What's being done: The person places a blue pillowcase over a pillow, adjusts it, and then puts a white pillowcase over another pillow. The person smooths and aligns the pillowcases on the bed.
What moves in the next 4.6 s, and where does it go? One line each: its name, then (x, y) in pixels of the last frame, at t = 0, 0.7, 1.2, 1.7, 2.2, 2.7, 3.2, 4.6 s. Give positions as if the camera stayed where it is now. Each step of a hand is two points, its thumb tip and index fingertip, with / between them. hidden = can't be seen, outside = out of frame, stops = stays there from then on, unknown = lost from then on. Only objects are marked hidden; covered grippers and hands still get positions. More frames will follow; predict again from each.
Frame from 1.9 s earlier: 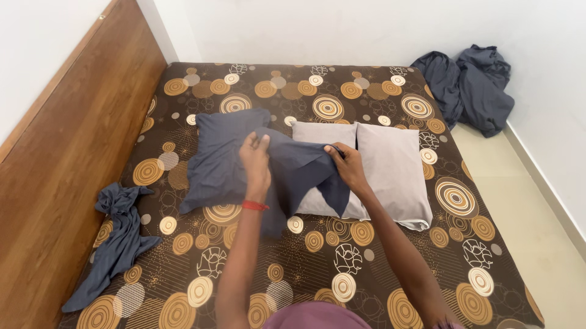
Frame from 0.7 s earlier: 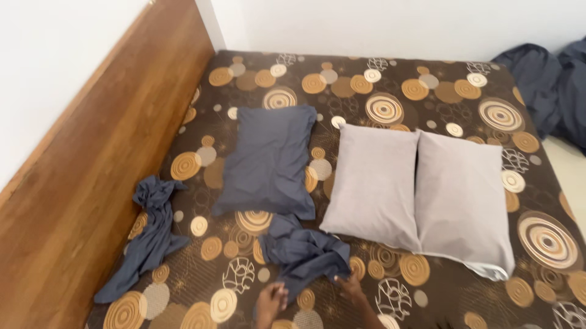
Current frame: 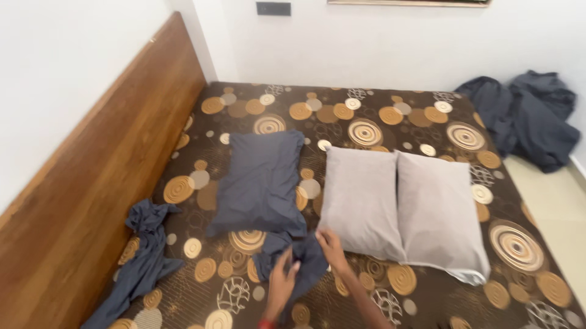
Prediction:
blue pillowcase: (293, 260) (318, 261) (350, 238) (367, 206) (392, 179) (396, 179) (373, 207) (319, 291)
left hand: (297, 262)/(290, 249) (336, 179)/(330, 168) (311, 176)/(312, 167) (320, 199)/(317, 188) (244, 176)/(239, 170) (227, 143)/(231, 139) (283, 186)/(277, 176) (293, 233)/(296, 220)
right hand: (316, 233)/(315, 232) (354, 160)/(350, 158) (353, 147)/(354, 148) (413, 106)/(410, 105) outside/(581, 79) outside (451, 95)/(460, 89) (312, 237)/(309, 224)

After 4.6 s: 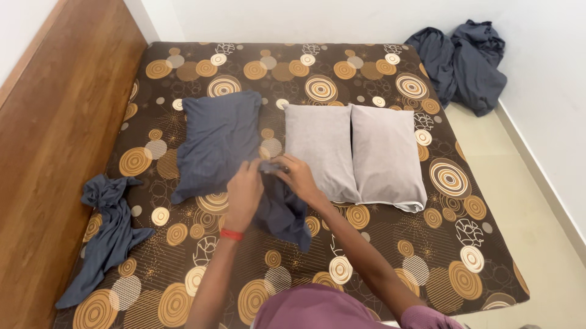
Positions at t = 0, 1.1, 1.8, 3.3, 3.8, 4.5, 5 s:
blue pillowcase: (280, 208) (303, 217) (294, 212) (268, 219) (263, 220) (259, 221) (256, 225)
light gray pillow: (386, 157) (386, 157) (386, 157) (330, 183) (313, 179) (315, 183) (318, 193)
left hand: (257, 171)/(259, 159) (255, 189)/(260, 180) (285, 191)/(288, 184) (289, 164)/(290, 130) (274, 161)/(282, 151) (249, 162)/(256, 149) (267, 175)/(275, 162)
right hand: (275, 173)/(272, 162) (347, 208)/(342, 203) (404, 185)/(396, 191) (356, 156)/(340, 146) (321, 168)/(317, 156) (378, 145)/(378, 140) (368, 148)/(365, 143)

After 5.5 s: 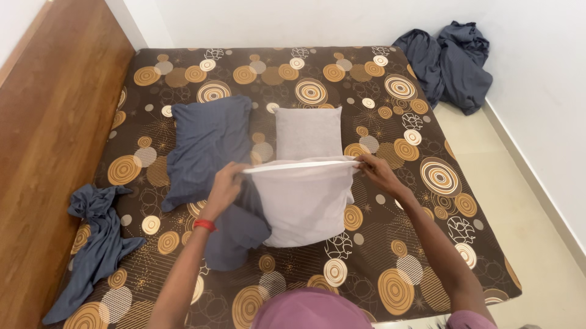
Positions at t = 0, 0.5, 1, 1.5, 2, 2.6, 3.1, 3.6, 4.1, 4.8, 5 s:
blue pillowcase: (236, 232) (240, 239) (247, 252) (250, 239) (242, 243) (243, 242) (244, 236) (243, 242) (232, 239) (248, 241) (250, 243)
left hand: (239, 178)/(249, 167) (243, 185)/(253, 165) (266, 208)/(275, 191) (259, 201)/(269, 191) (260, 204)/(262, 202) (254, 196)/(261, 190) (245, 190)/(249, 183) (252, 203)/(259, 181) (242, 189)/(260, 185) (261, 202)/(271, 193) (260, 203)/(270, 193)
right hand: (358, 165)/(355, 166) (347, 168)/(350, 169) (348, 181)/(348, 179) (357, 194)/(340, 186) (340, 191)/(344, 189) (342, 188)/(344, 178) (346, 195)/(348, 187) (351, 190)/(350, 187) (355, 169)/(352, 164) (365, 182)/(360, 174) (359, 197)/(348, 179)

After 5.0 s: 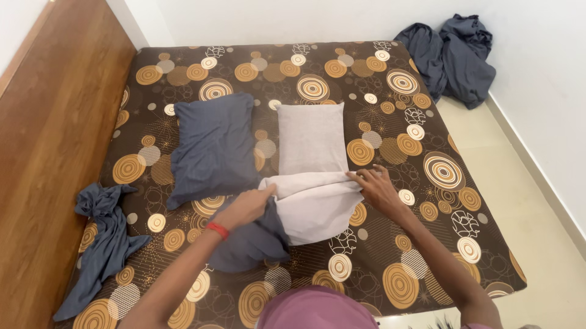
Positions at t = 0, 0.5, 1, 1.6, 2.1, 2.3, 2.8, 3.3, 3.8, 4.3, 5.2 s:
blue pillowcase: (252, 240) (247, 233) (247, 233) (243, 236) (245, 234) (243, 236) (237, 238) (252, 182) (257, 99) (253, 157) (250, 160)
light gray pillow: (313, 205) (315, 204) (312, 202) (310, 203) (307, 200) (307, 199) (308, 208) (322, 149) (315, 110) (311, 157) (321, 242)
left hand: (261, 200)/(271, 190) (255, 191)/(263, 181) (253, 194)/(261, 186) (249, 196)/(259, 187) (254, 192)/(256, 167) (253, 193)/(256, 173) (253, 192)/(259, 187) (266, 94)/(272, 88) (277, 153)/(287, 143) (257, 223)/(264, 215) (221, 202)/(221, 193)
right hand: (361, 194)/(349, 175) (361, 194)/(361, 187) (362, 198)/(358, 188) (357, 190)/(358, 189) (347, 171)/(350, 166) (347, 174)/(350, 171) (343, 192)/(343, 184) (369, 93)/(360, 85) (356, 151)/(354, 145) (335, 214)/(328, 206) (340, 315)/(328, 300)

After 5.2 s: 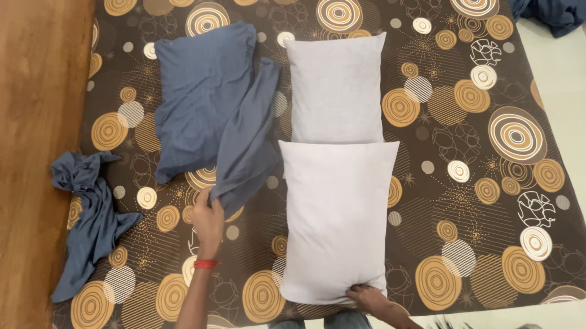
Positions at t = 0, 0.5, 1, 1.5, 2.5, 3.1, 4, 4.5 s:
blue pillowcase: (247, 142) (254, 115) (292, 162) (275, 131) (218, 198) (211, 194) (311, 180) (397, 172)
light gray pillow: (337, 222) (336, 227) (336, 227) (336, 227) (328, 225) (376, 122) (360, 219) (360, 219)
left hand: (214, 198)/(213, 186) (271, 158)/(270, 142) (246, 119)/(261, 100) (162, 119)/(167, 82) (206, 170)/(217, 159) (180, 169)/(191, 155) (316, 150)/(332, 130) (484, 110)/(528, 91)
right hand: (353, 304)/(342, 288) (317, 222)/(318, 197) (344, 137)/(337, 120) (366, 111)/(361, 111) (324, 174)/(326, 163) (433, 184)/(434, 187) (410, 237)/(397, 234) (440, 178)/(438, 168)

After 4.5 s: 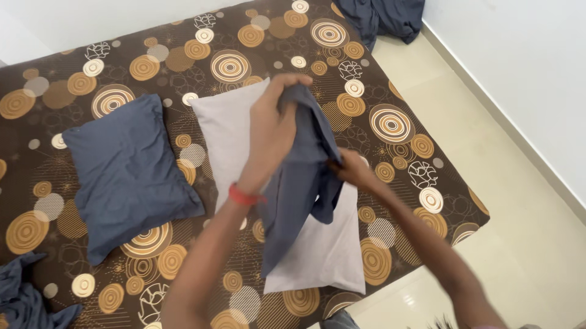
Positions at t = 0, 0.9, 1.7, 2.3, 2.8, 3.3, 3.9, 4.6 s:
blue pillowcase: (300, 174) (358, 96) stops
light gray pillow: (320, 242) (320, 242) (315, 214) (342, 152) (345, 159) (341, 181) stops
left hand: (288, 106)/(302, 86) (302, 136)/(297, 125) (316, 144)/(314, 144) (325, 182)/(321, 173) (303, 174)/(308, 164) (293, 179)/(298, 169) (286, 166)/(293, 153) (322, 186)/(328, 169)
right hand: (330, 167)/(327, 160) (358, 141)/(361, 146) (358, 131)/(351, 134) (384, 174)/(383, 165) (403, 148)/(412, 134) (398, 160)/(393, 150) (385, 155)/(381, 147) (365, 188)/(365, 169)

